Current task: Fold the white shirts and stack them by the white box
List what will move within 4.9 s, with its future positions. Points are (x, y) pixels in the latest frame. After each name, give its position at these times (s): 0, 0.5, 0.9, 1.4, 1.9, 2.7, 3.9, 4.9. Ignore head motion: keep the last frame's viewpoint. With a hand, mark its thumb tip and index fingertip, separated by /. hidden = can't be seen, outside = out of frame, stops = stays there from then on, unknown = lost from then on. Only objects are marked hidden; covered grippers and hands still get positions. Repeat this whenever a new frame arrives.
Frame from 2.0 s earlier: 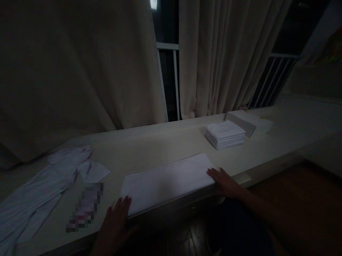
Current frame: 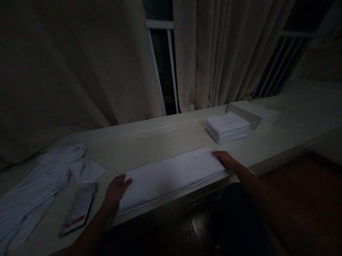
folded white shirt: (170, 178) (170, 178) (171, 176) (172, 176) (175, 172) stops
left hand: (132, 179)/(126, 177) (133, 177)/(128, 178) (137, 174)/(130, 172) (184, 169)/(178, 158) (184, 167)/(179, 156) (181, 165)/(179, 156) (149, 173)/(135, 169) (149, 174)/(138, 169)
right hand: (212, 153)/(211, 156) (218, 165)/(217, 158) (219, 165)/(218, 158) (219, 164)/(218, 158) (197, 159)/(198, 151) (198, 151)/(203, 144) (188, 155)/(193, 146) (207, 160)/(211, 151)

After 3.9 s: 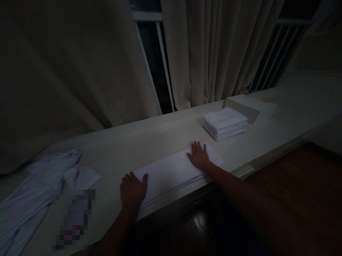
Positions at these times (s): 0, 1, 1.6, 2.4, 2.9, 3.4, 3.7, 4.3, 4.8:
folded white shirt: (172, 174) (172, 174) (172, 174) (172, 178) (163, 178) (156, 178) (146, 181) (137, 192) (146, 185)
left hand: (146, 176)/(131, 173) (145, 177)/(134, 173) (170, 171)/(165, 160) (178, 173)/(175, 164) (175, 171)/(171, 159) (178, 169)/(174, 158) (175, 171)/(174, 161) (116, 174)/(134, 177) (134, 185)/(135, 179)
right hand: (186, 155)/(190, 145) (205, 159)/(209, 149) (205, 158)/(209, 149) (210, 153)/(216, 152) (203, 152)/(205, 150) (187, 142)/(189, 139) (157, 149)/(157, 142) (120, 178)/(130, 171) (171, 194)/(171, 175)

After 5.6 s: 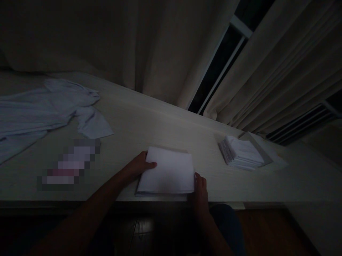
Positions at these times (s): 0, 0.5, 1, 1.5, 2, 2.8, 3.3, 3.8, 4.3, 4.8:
left hand: (157, 164)/(155, 157) (157, 160)/(153, 146) (176, 175)/(174, 157) (174, 177)/(173, 159) unknown
right hand: (195, 190)/(194, 174) (199, 190)/(202, 177) (179, 173)/(182, 160) (179, 176)/(183, 162) (191, 156)/(190, 155) (183, 150)/(188, 159) (190, 158)/(190, 166) unknown

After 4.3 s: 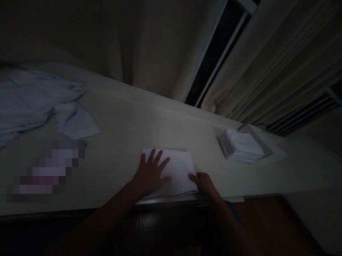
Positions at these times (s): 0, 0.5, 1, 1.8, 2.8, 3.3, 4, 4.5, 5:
folded white shirt: (168, 174) (168, 175) (170, 174) (169, 177) (171, 176) (167, 175) (167, 175) (167, 175) (185, 194)
right hand: (189, 175)/(190, 181) (191, 177)/(192, 178) (185, 151)/(187, 157) (184, 148)/(187, 158) (190, 154)/(193, 152) (178, 170)/(184, 156) (180, 170)/(185, 157) (199, 203)/(192, 189) (226, 174)/(223, 167)

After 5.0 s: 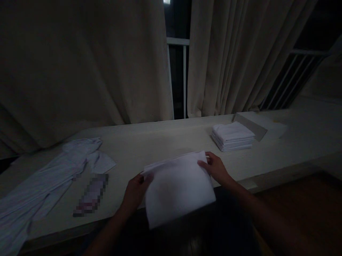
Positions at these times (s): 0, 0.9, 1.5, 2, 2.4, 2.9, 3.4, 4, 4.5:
folded white shirt: (179, 188) (179, 176) (179, 176) (179, 176) (179, 176) (179, 176) (178, 181) (195, 199) (231, 129)
left hand: (153, 177)/(153, 176) (172, 187)/(171, 175) (171, 189)/(171, 176) (171, 190)/(172, 176) (171, 191)/(171, 177) (154, 186)/(150, 186) (160, 195)/(156, 199) (176, 202)/(178, 200) (221, 134)/(216, 131)
right hand: (199, 162)/(199, 158) (204, 180)/(203, 169) (204, 184)/(203, 175) (190, 171)/(194, 160) (181, 171)/(186, 160) (202, 171)/(206, 167) unknown

